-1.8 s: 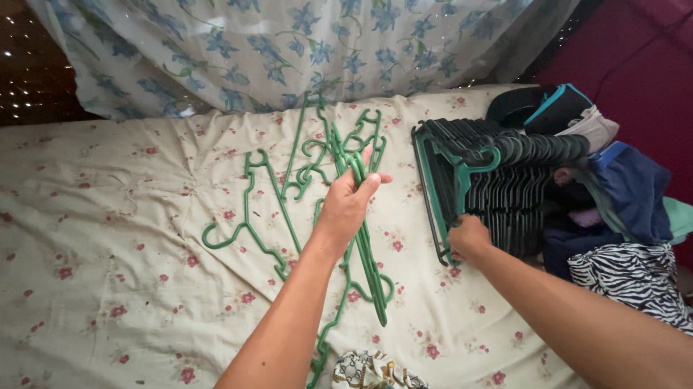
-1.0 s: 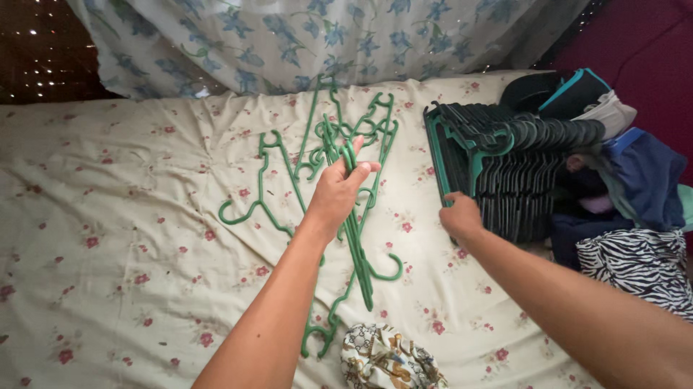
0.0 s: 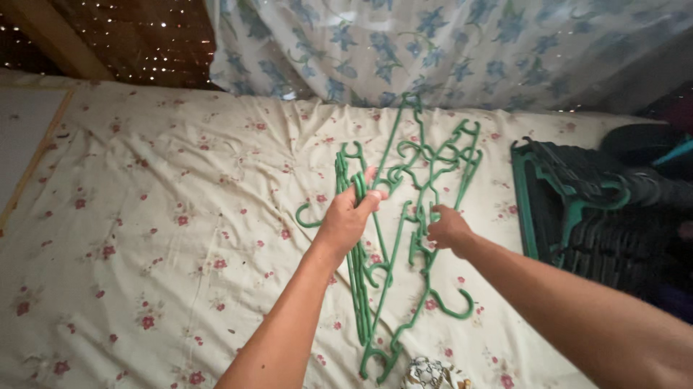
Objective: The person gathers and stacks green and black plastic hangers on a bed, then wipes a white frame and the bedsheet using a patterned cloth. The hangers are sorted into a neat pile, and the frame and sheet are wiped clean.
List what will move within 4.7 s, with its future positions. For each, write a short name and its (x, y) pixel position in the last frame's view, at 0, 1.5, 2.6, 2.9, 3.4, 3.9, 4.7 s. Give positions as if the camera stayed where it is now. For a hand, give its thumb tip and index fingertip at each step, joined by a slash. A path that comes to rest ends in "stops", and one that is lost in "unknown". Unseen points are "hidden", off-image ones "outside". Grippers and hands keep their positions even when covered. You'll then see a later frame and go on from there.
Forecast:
bunch of green hangers: (355, 251) (316, 268) (218, 199) (276, 212) (327, 235) (288, 266) (284, 263)
green plastic hanger: (435, 184) (385, 234) (364, 195) (385, 217) (368, 210) hidden hidden
green plastic hanger: (446, 203) (446, 203) (446, 203) (446, 203) (446, 203) (446, 203) (404, 221)
left hand: (376, 194)/(374, 171) (350, 202)/(348, 180) (295, 184)/(302, 180) (360, 226)/(364, 210) (366, 192)/(362, 216) (324, 185)/(337, 181) (336, 206)/(342, 186)
right hand: (431, 230)/(432, 212) (397, 257)/(401, 268) (418, 228)/(417, 226) (416, 222)/(409, 227) (408, 195)/(393, 187) (395, 244)/(382, 230) (376, 252)/(374, 245)

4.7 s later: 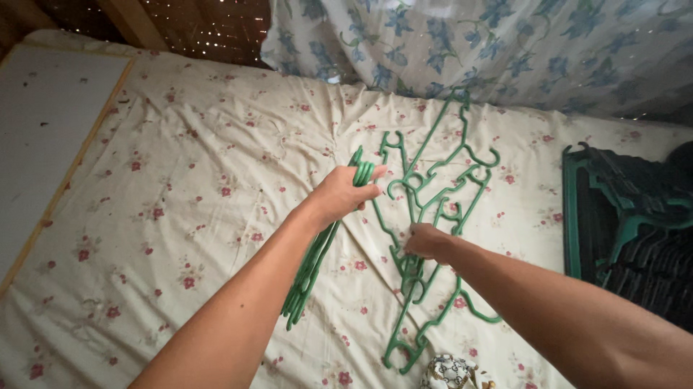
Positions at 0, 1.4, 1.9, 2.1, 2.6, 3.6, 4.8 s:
bunch of green hangers: (322, 240) (382, 207) (383, 241) (393, 249) (401, 240) (376, 205) (362, 212)
green plastic hanger: (435, 292) (435, 292) (436, 280) (437, 282) (459, 240) hidden hidden
left hand: (379, 191)/(386, 172) (432, 185)/(416, 193) (418, 202)/(414, 213) (422, 215)/(420, 224) (430, 199)/(430, 209) (411, 148)/(401, 122) (400, 173)/(391, 139)
right hand: (407, 244)/(405, 237) (448, 199)/(428, 181) (447, 308)/(440, 295) (444, 311)/(440, 298) (463, 234)/(463, 218) (422, 187)/(418, 173) (425, 172)/(421, 175)

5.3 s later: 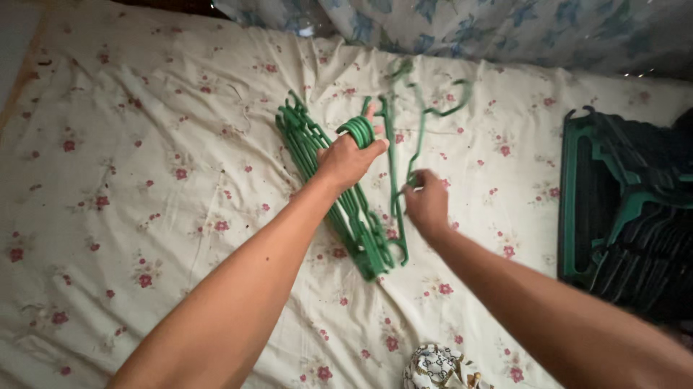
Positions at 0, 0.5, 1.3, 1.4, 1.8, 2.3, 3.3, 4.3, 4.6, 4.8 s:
bunch of green hangers: (342, 197) (326, 181) (311, 202) (336, 196) (452, 203) (565, 209) (596, 192) (582, 211) (588, 208) (588, 208)
left hand: (385, 144)/(371, 102) (347, 126)/(343, 104) (322, 147)/(327, 131) (354, 141)/(359, 129) (528, 139)/(523, 157) outside/(672, 175) (642, 198)/(598, 197) (584, 211)/(562, 195) (528, 239)/(521, 230) (464, 262)/(465, 265)
right hand: (405, 185)/(415, 173) (362, 209)/(360, 197) (386, 206)/(383, 199) (391, 209)/(382, 203) (479, 202)/(488, 178) (560, 234)/(594, 222) (596, 227)/(652, 211) (607, 254)/(667, 234) (532, 301)/(564, 273) outside/(446, 338)

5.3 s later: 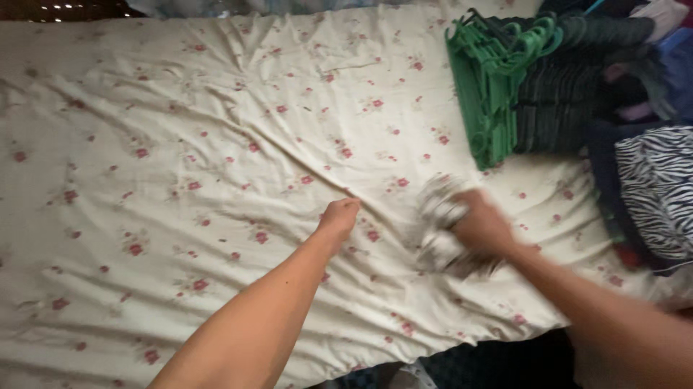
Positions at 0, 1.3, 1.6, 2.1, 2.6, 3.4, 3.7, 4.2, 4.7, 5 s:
patterned cloth: (453, 227) (340, 158) (278, 146) (396, 83) (263, 97) (289, 30) (230, 57) (262, 41) (193, 50) (178, 145)
left hand: (356, 205)/(362, 205) (244, 131)/(248, 132) (229, 103)/(233, 105) (191, 82)/(197, 79) (181, 62)/(187, 60) (139, 79)/(142, 73) (139, 86)/(140, 81) (102, 105)/(95, 98) (83, 116)/(75, 109) (90, 125)/(86, 119)
right hand: (450, 233)/(455, 205) (341, 152)/(341, 138) (289, 157)/(288, 131) (393, 61)/(410, 48) (266, 82)/(272, 66) (290, 14)/(299, 2) (220, 64)/(214, 42) (229, 49)/(230, 27) (185, 62)/(182, 35) (203, 158)/(182, 145)

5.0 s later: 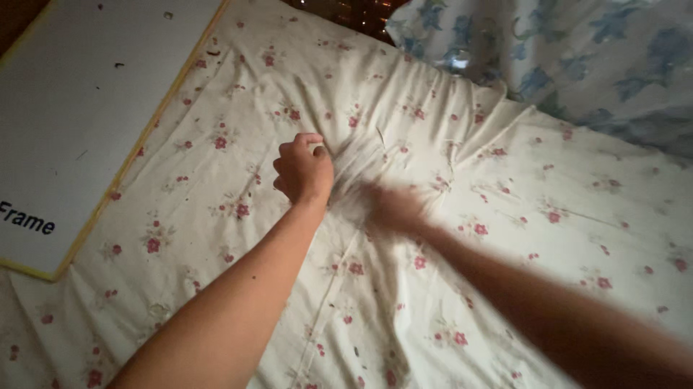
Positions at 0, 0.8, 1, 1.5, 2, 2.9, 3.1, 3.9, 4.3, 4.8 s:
patterned cloth: (361, 182) (326, 325) (435, 235) (344, 362) (363, 366) outside outside outside outside outside
left hand: (320, 151)/(317, 141) (289, 234)/(291, 225) (279, 261)/(281, 249) (290, 304)/(292, 289) (279, 371)/(278, 352) outside outside outside outside outside
right hand: (380, 216)/(367, 189) (349, 314)/(336, 289) (447, 253)/(444, 231) (362, 357)/(365, 321) outside/(362, 355) outside/(374, 374) outside/(409, 387) outside outside outside

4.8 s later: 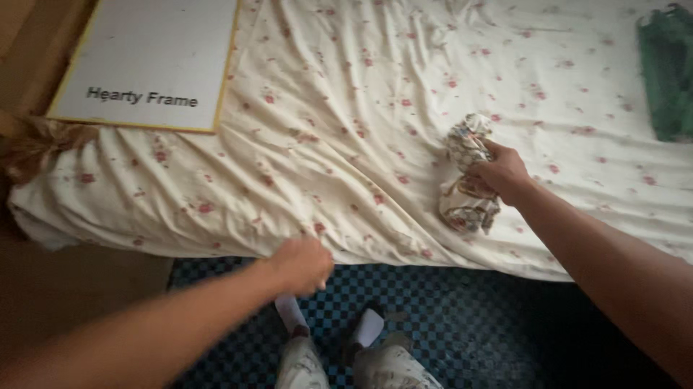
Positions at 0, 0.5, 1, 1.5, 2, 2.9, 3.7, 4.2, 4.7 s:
patterned cloth: (468, 175) (289, 222) (374, 152) (338, 125) (241, 190) (234, 135) (209, 114) (121, 154) (149, 111)
brown ribbon bow: (45, 146) (45, 146) (45, 146) (45, 146) (45, 146) (45, 146) (63, 158) (56, 160) (53, 145)
left hand: (311, 274)/(309, 272) (246, 226)/(251, 226) (237, 241)/(239, 233) (240, 210)/(237, 201) (211, 202)/(215, 203) (157, 189)/(155, 185) (108, 164)/(92, 134) (64, 168)/(59, 155) (74, 169)/(73, 161)
right hand: (473, 171)/(478, 144) (304, 225)/(302, 197) (352, 158)/(360, 140) (346, 117)/(351, 108) (258, 183)/(249, 159) (239, 135)/(245, 113) (204, 124)/(208, 101) (127, 151)/(127, 132) (148, 111)/(161, 88)

